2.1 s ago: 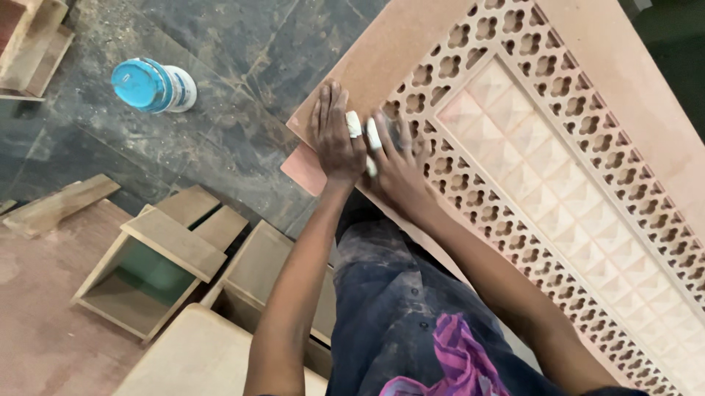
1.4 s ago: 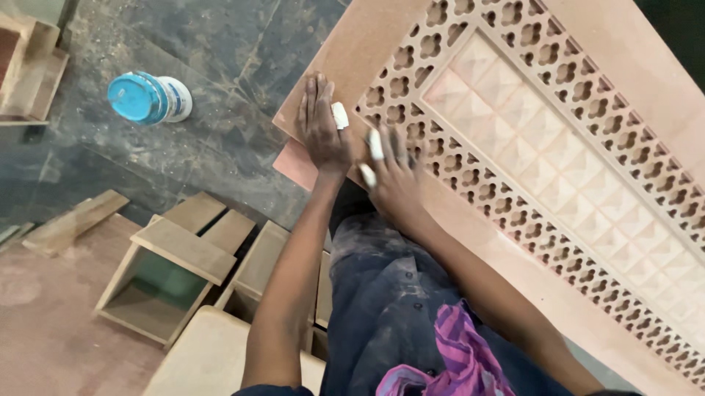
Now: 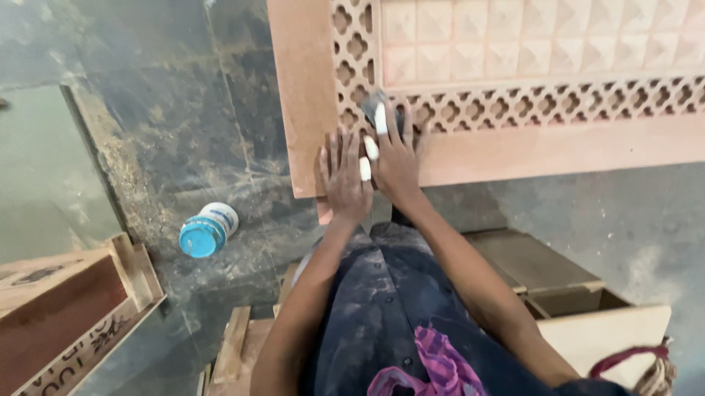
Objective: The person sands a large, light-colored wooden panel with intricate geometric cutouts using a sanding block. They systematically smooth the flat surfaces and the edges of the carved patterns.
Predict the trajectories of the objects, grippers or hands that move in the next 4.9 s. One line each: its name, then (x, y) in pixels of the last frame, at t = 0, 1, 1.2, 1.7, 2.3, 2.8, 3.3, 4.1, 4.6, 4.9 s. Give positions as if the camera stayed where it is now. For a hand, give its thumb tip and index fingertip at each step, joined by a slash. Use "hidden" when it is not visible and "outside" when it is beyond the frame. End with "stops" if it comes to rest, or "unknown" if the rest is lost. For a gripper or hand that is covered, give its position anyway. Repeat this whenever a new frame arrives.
dark gray sandpaper block: (381, 111) (370, 101) (384, 109) (409, 98) (411, 123) (428, 90) (443, 105) (421, 116) (485, 88) (501, 93)
left hand: (364, 163)/(355, 134) (361, 164)/(349, 133) (362, 163)/(349, 133) (381, 155)/(381, 119) (385, 147)/(385, 113) (390, 147)/(386, 114) (390, 143)/(386, 110) (407, 140)/(405, 104) (479, 128)/(502, 91) (484, 129)/(515, 100)
right hand: (375, 149)/(389, 116) (361, 151)/(368, 119) (371, 145)/(381, 113) (391, 146)/(406, 111) (393, 157)/(406, 124) (403, 140)/(424, 108) (417, 133)/(438, 103) (424, 150)/(436, 130) (520, 139)/(553, 140) (518, 138)/(552, 141)

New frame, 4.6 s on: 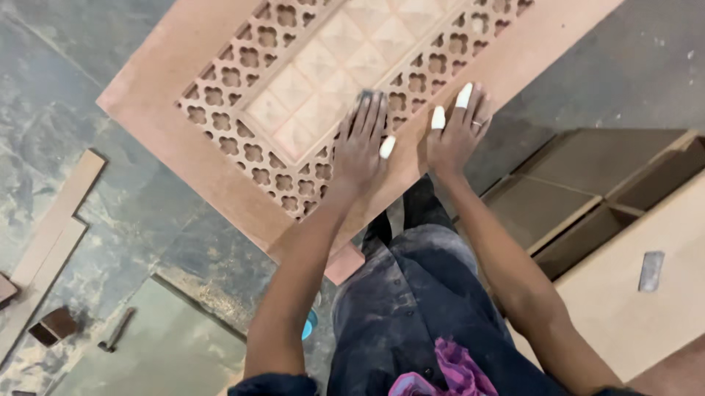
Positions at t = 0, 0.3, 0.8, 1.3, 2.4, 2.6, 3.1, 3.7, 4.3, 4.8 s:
dark gray sandpaper block: (367, 105) (379, 100) (408, 73) (364, 137) (336, 170) (335, 169) (355, 145) (389, 122) (391, 132) (348, 158)
left hand: (390, 135)/(381, 96) (392, 135)/(394, 97) (407, 118)/(412, 79) (376, 162)/(371, 128) (339, 179)/(339, 161) (341, 182)/(343, 160) (346, 145)/(353, 131) (368, 167)/(347, 179) (370, 164)/(349, 175) (370, 170)/(348, 174)
right hand: (441, 107)/(472, 85) (438, 109)/(471, 86) (436, 113)/(467, 90) (435, 108)/(467, 85) (368, 191)/(346, 167) (374, 185)/(338, 163) (402, 145)/(362, 149) (423, 132)/(394, 126) (408, 145)/(378, 141) (387, 155)/(356, 159)

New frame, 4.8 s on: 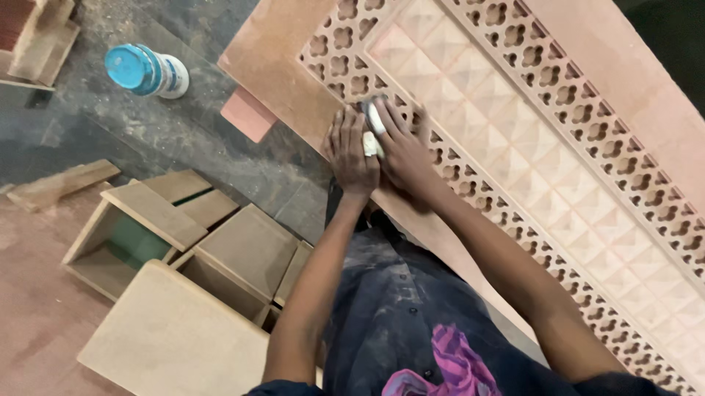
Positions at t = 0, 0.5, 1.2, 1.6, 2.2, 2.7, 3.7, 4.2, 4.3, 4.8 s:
dark gray sandpaper block: (377, 111) (385, 120) (425, 168) (436, 185) (434, 137) (467, 181) (460, 153) (472, 189) (492, 209) (455, 178)
left hand: (369, 137)/(361, 113) (374, 139)/(363, 113) (399, 180)/(406, 147) (403, 180)/(411, 148) (399, 190)/(412, 156) (418, 197)/(430, 166) stops
right hand: (382, 153)/(376, 120) (391, 156)/(387, 125) (407, 196)/(417, 169) (416, 192)/(430, 166) (423, 175)/(434, 147) (448, 189)/(459, 163) (444, 188)/(458, 165) (456, 211)/(464, 190) (466, 219)/(484, 198) (443, 211)/(457, 190)

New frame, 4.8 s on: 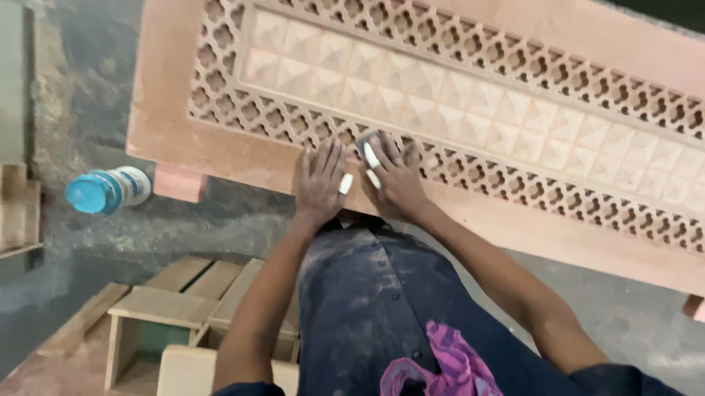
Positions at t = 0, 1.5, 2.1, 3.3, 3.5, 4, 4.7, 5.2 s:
dark gray sandpaper block: (371, 146) (389, 150) (423, 166) (460, 172) (427, 166) (443, 183) (416, 194) (437, 194)
left hand: (346, 179)/(343, 147) (375, 188)/(373, 157) (366, 186)/(392, 162) (374, 168)/(399, 151) (377, 168)/(404, 151) (392, 174)/(414, 155) (411, 178)/(431, 186) (435, 201)/(453, 194)
right hand: (378, 180)/(378, 155) (392, 187)/(390, 164) (401, 187)/(420, 162) (420, 177)/(449, 170) (402, 178)/(434, 165) (446, 188)/(441, 178) (435, 207)/(429, 195) (451, 203)/(454, 196)

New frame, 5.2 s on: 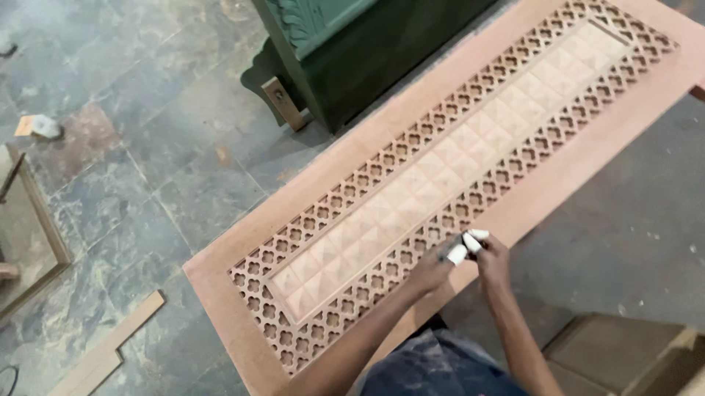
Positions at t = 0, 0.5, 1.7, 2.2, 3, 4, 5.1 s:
dark gray sandpaper block: (457, 246) (442, 232) (462, 182) (460, 206) (480, 207) (489, 192) (520, 167)
left hand: (459, 252)/(464, 236) (440, 253)/(445, 225) (460, 220)/(461, 188) (462, 228)/(464, 201) (469, 236)/(481, 212) (492, 216)/(488, 187) (518, 198)/(520, 171)
right hand: (472, 240)/(467, 235) (462, 227)/(479, 213) (467, 228)/(478, 211) (475, 236)/(489, 215) (485, 236)/(498, 220) (486, 235)/(501, 219) (521, 210)/(539, 200)

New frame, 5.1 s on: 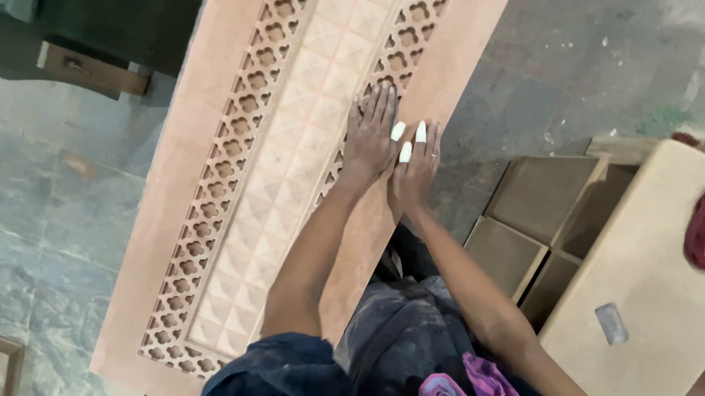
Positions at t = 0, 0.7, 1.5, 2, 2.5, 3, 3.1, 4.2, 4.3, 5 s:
dark gray sandpaper block: (383, 99) (385, 105) (377, 92) (371, 86) (352, 122) (352, 122) (352, 125) (347, 188) (346, 185) (357, 156)
left hand: (399, 130)/(389, 95) (398, 136)/(391, 99) (389, 118)/(375, 79) (381, 120)/(365, 85) (371, 172)/(346, 150) (381, 206)/(352, 185) (385, 192)/(353, 176) (346, 167)/(346, 157) (344, 170)/(343, 159) (342, 158)/(334, 149)
right hand: (407, 145)/(423, 122) (407, 147)/(424, 122) (409, 141)/(425, 118) (402, 141)/(422, 117) (399, 138)/(421, 114) (388, 139)/(388, 118) (366, 133)/(368, 102) (363, 187)/(337, 169) (367, 185)/(335, 169) (359, 139)/(332, 129)

